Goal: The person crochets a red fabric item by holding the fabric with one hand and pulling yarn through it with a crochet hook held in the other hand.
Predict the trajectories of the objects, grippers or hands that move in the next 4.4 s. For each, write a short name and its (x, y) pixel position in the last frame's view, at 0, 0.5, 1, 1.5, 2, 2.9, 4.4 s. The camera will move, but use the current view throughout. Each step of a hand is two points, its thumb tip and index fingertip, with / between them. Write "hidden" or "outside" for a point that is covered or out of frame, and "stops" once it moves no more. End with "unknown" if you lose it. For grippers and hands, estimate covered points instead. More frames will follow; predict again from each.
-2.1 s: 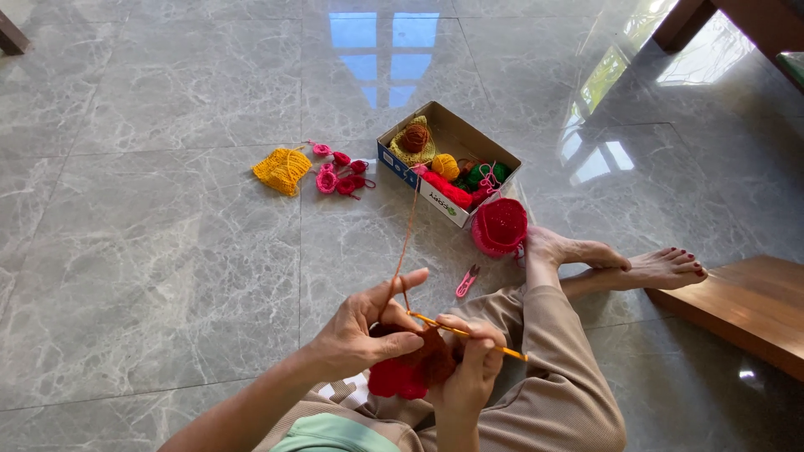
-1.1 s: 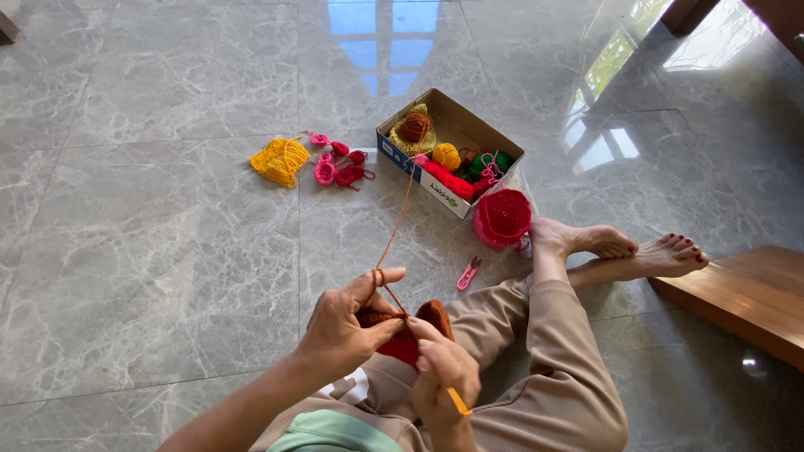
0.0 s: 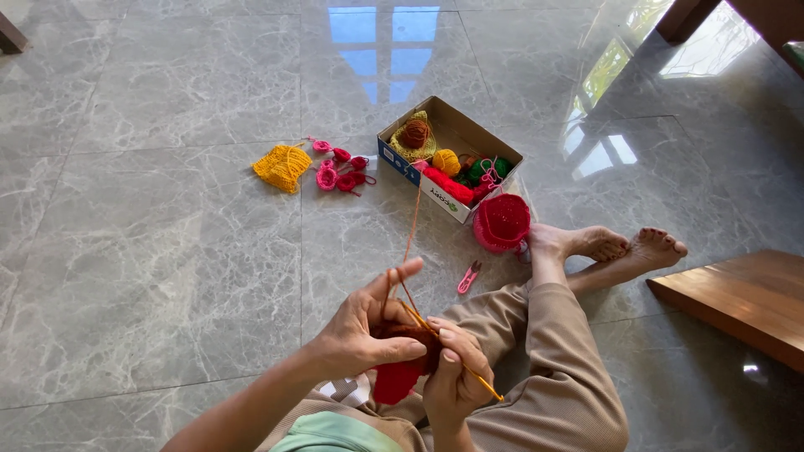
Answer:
orange crochet hook: (451, 350) (455, 350) (490, 356) (454, 349) (475, 368) (448, 353) (470, 361)
left hand: (416, 354)/(421, 265) (420, 343)/(427, 265) (408, 344)/(419, 264) (428, 353)/(422, 270) (413, 349)/(420, 269) (427, 352)/(425, 272) (410, 329)/(424, 286)
right hand: (447, 346)/(444, 339) (457, 355)/(454, 345) (512, 366)/(489, 353) (448, 350)/(447, 340) (479, 378)/(476, 362) (439, 346)/(439, 339) (466, 352)/(465, 344)

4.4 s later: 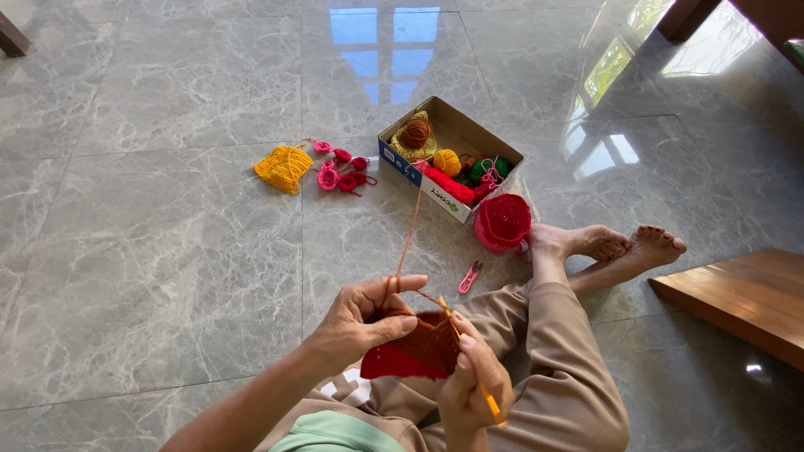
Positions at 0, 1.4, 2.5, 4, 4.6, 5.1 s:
orange crochet hook: (470, 359) (443, 358) (486, 345) (495, 368) (485, 363) (455, 354)
red and brown crochet piece: (410, 349) (396, 351) (405, 368) (420, 385) (414, 370) (402, 364)
left hand: (410, 328)/(423, 285) (404, 335)/(411, 273) (402, 327)/(408, 315) (409, 305)/(419, 272) (441, 346)/(408, 243) (420, 351)/(417, 257)
right hand: (465, 351)/(465, 342) (436, 358)/(438, 355) (508, 348)/(488, 340) (526, 364)/(501, 363) (490, 374)/(482, 354) (455, 356)/(458, 353)

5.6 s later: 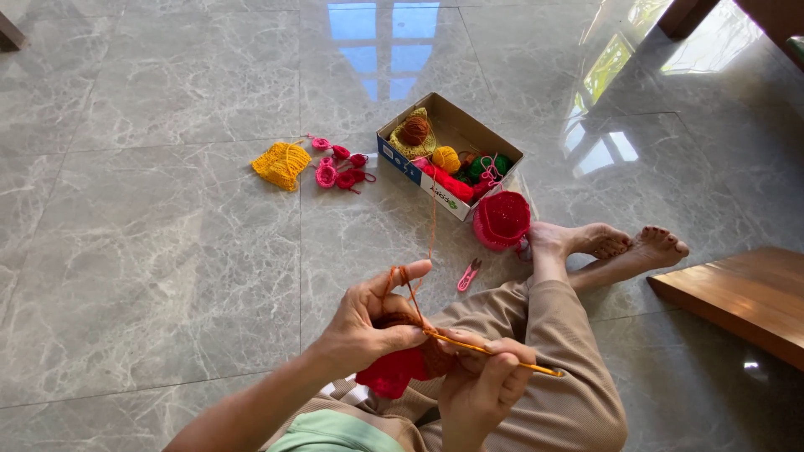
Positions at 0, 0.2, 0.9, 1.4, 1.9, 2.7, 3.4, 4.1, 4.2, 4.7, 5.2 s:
orange crochet hook: (492, 353) (450, 340) (494, 376) (486, 348) (493, 350) (474, 333) (479, 347) (462, 340) (469, 332) (482, 334) (482, 342)
red and brown crochet piece: (403, 362) (406, 361) (392, 369) (390, 371) (396, 375) (406, 374) (386, 383) (404, 377) (406, 373) (427, 377) (414, 369)
left hand: (419, 339)/(427, 268) (435, 349)/(426, 264) (404, 349)/(430, 293) (402, 351)/(423, 308) (415, 354)/(435, 279) (423, 346)/(416, 253) (399, 360)/(434, 288) (424, 345)/(404, 247) (415, 341)/(398, 240) (390, 320)/(368, 333) (422, 350)/(422, 250)
right hand: (514, 363)/(495, 348) (451, 346)/(453, 339) (505, 379)/(493, 368) (509, 349)/(489, 344) (518, 358)/(497, 345) (495, 340)/(476, 330) (507, 355)/(486, 343) (475, 346)/(458, 336) (492, 336)/(471, 330) (508, 330)/(486, 330) (489, 339)/(476, 336)

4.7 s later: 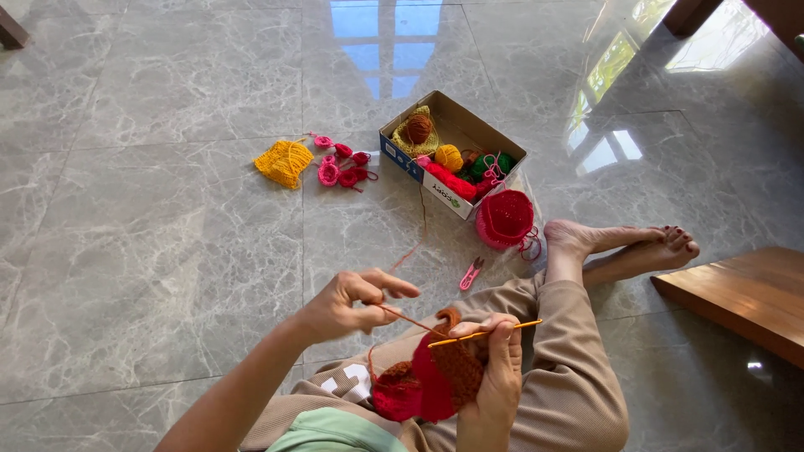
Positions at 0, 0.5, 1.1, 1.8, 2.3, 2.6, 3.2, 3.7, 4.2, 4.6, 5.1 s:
orange crochet hook: (485, 333) (485, 341) (479, 331) (444, 386) (487, 364) (470, 340) (481, 358) (480, 356) (451, 348) (495, 351) (443, 346)
red and brown crochet piece: (430, 375) (416, 368) (416, 360) (416, 337) (398, 364) (408, 368) (420, 380) (416, 367) (404, 360) stops
left hand: (392, 319)/(370, 332) (424, 349)/(425, 249) (412, 341)/(430, 277) (412, 334)/(413, 268) (400, 338)/(410, 310) (420, 345)/(432, 297) (395, 321)/(395, 326) (435, 349)/(420, 249) (422, 348)/(427, 264) (415, 337)/(429, 289) (429, 346)/(424, 265)
right hand: (511, 329)/(489, 329) (492, 338)/(479, 335) (507, 337)/(484, 324) (429, 363)/(437, 359) (498, 365)/(487, 361) (491, 346)/(472, 334) (507, 355)/(485, 352) (492, 367)/(481, 349) (449, 352)/(452, 345) (516, 359)/(500, 346) (436, 345)/(438, 342)

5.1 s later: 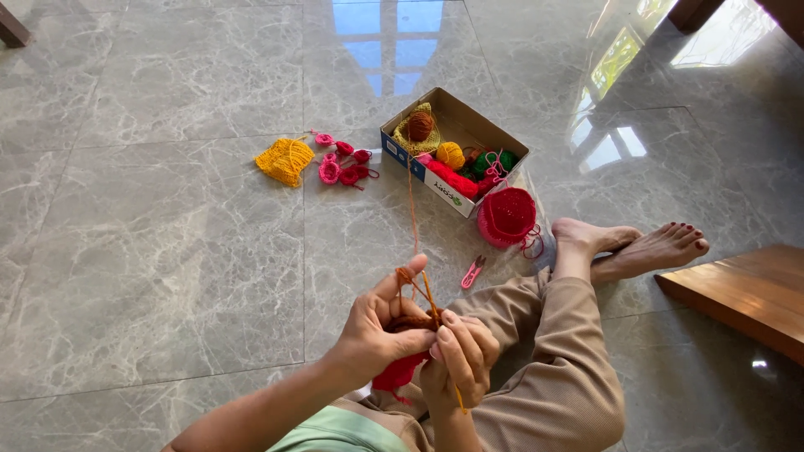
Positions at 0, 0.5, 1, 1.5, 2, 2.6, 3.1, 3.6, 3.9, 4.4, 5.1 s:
orange crochet hook: (443, 342) (496, 360) (486, 337) (481, 339) (445, 345) (477, 333) (457, 367) (482, 365) (484, 347) (435, 339) (467, 343)
red and brown crochet piece: (403, 357) (392, 357) (389, 360) (397, 366) (402, 349) (412, 359) (417, 336) (394, 347) (411, 341) (393, 349) (405, 347)
left hand: (429, 341)/(426, 261) (402, 340)/(404, 308) (397, 349)/(383, 313) (407, 343)/(403, 313) (407, 342)/(409, 249) (400, 340)/(418, 267) (402, 320)/(407, 258) (398, 328)/(414, 268) (413, 333)/(420, 275) (404, 330)/(415, 267) (413, 338)/(420, 273)
right hand: (437, 340)/(439, 337) (507, 372)/(495, 351) (514, 343)/(492, 334) (510, 344)/(489, 335) (434, 338)/(438, 333) (505, 335)/(483, 330) (450, 358)/(452, 351) (488, 378)/(483, 358) (503, 359)/(484, 343) (429, 342)/(430, 335) (475, 347)/(466, 338)

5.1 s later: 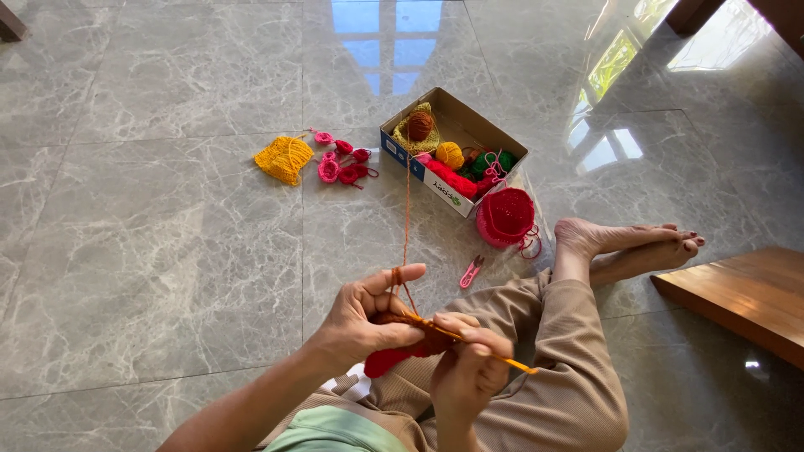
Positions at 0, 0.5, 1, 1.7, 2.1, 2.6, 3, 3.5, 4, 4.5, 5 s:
orange crochet hook: (469, 343) (446, 338) (490, 356) (481, 340) (472, 335) (454, 337) (469, 321) (476, 353) (471, 359) (470, 342) (445, 348)
red and brown crochet piece: (406, 347) (398, 345) (387, 350) (387, 356) (407, 350) (414, 332) (403, 356) (412, 342) (402, 357) (406, 359) (393, 357)
left hand: (414, 338)/(421, 273) (412, 336)/(419, 265) (394, 335)/(418, 290) (398, 340)/(428, 302) (411, 341)/(426, 275) (411, 326)/(415, 263) (403, 328)/(421, 288) (397, 323)/(413, 285) (404, 334)/(421, 293) (415, 333)/(420, 261) (414, 345)/(421, 259)
right hand: (477, 347)/(467, 338) (442, 338)/(444, 332) (502, 366)/(488, 350) (507, 343)/(486, 336) (482, 341)/(471, 333) (450, 333)/(451, 327) (497, 323)/(475, 318) (474, 349)/(470, 342) (477, 365)/(473, 351) (487, 352)/(472, 338) (438, 351)/(443, 344)

